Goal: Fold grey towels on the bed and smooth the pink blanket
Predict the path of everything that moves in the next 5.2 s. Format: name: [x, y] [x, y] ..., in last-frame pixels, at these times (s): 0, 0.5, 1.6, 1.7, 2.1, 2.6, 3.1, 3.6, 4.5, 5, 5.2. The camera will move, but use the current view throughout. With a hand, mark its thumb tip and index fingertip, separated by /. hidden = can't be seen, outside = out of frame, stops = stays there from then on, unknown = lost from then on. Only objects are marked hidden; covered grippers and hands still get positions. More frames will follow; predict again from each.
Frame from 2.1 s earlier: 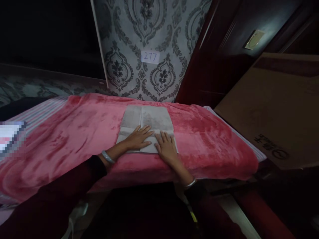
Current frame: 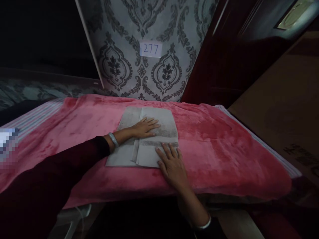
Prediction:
left hand: [155, 135]/[160, 127] [150, 117]/[150, 111] [123, 157]/[128, 146] [114, 152]/[118, 143] [117, 145]/[116, 144] [119, 138]/[115, 145] [121, 135]/[117, 140] unknown
right hand: [160, 161]/[155, 149] [161, 160]/[156, 149] [165, 163]/[162, 153] [169, 162]/[168, 151] [178, 149]/[176, 144] [174, 141]/[174, 143] [172, 138]/[171, 140] [171, 139]/[170, 142] [164, 117]/[167, 118] [163, 115]/[168, 113] [148, 120]/[148, 114]

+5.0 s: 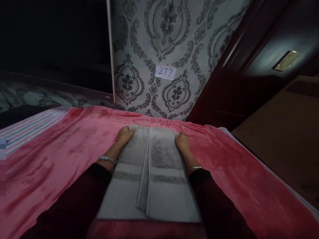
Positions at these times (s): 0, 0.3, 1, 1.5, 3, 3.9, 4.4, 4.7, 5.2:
left hand: [134, 128]/[132, 133] [133, 129]/[131, 133] [156, 145]/[156, 136] [155, 143]/[155, 134] [152, 221]/[164, 199] [165, 152]/[166, 142] [161, 136]/[160, 130] [171, 143]/[173, 135] [178, 140]/[177, 134]
right hand: [173, 134]/[177, 132] [157, 138]/[157, 132] [158, 138]/[159, 131] [158, 150]/[159, 141] [175, 202]/[169, 184] [152, 190]/[148, 171] [152, 190]/[148, 170] [156, 191]/[152, 173] [160, 196]/[156, 175]

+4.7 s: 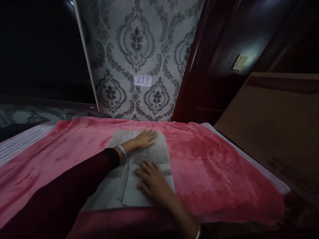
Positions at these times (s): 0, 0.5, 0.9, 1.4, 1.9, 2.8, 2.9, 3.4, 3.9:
left hand: [154, 143]/[157, 136] [162, 139]/[162, 135] [154, 144]/[155, 137] [139, 141]/[142, 134] [132, 137]/[132, 131] [111, 180]/[115, 164] [108, 182]/[111, 164] [106, 183]/[106, 164] [96, 185]/[99, 169]
right hand: [136, 185]/[134, 170] [140, 189]/[137, 171] [142, 188]/[137, 173] [123, 188]/[121, 171] [125, 187]/[122, 171] [122, 213]/[122, 187] [122, 219]/[121, 190] [154, 199]/[152, 181] [170, 196]/[168, 181]

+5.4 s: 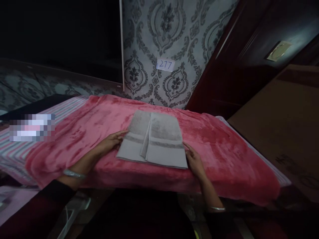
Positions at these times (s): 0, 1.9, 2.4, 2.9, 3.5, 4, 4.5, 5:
right hand: [184, 151]/[182, 143] [180, 129]/[178, 132] [175, 142]/[174, 142] [177, 146]/[177, 143] [179, 159]/[183, 148] [170, 158]/[165, 150] [170, 154]/[164, 148] [171, 154]/[164, 148]

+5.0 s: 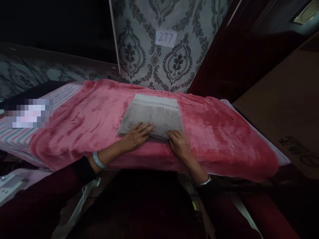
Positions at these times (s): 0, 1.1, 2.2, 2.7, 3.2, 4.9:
left hand: [147, 137]/[148, 138] [146, 134]/[149, 121] unknown
right hand: [171, 137]/[164, 132] [161, 133]/[161, 123] [176, 104]/[174, 109] [174, 105]/[174, 109] [176, 107]/[176, 106] [174, 100]/[173, 101]

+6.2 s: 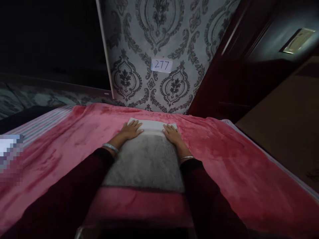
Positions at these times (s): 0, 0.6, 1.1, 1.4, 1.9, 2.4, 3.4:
left hand: [143, 131]/[142, 124] [126, 154]/[125, 142] [136, 184]/[141, 167] [131, 186]/[134, 166] [116, 165]/[116, 154] [121, 162]/[121, 151] [135, 172]/[134, 155]
right hand: [164, 131]/[164, 126] [187, 165]/[185, 154] [187, 174]/[184, 163] [191, 178]/[186, 167] [167, 191]/[166, 172] [167, 183]/[162, 168] [165, 170]/[164, 156]

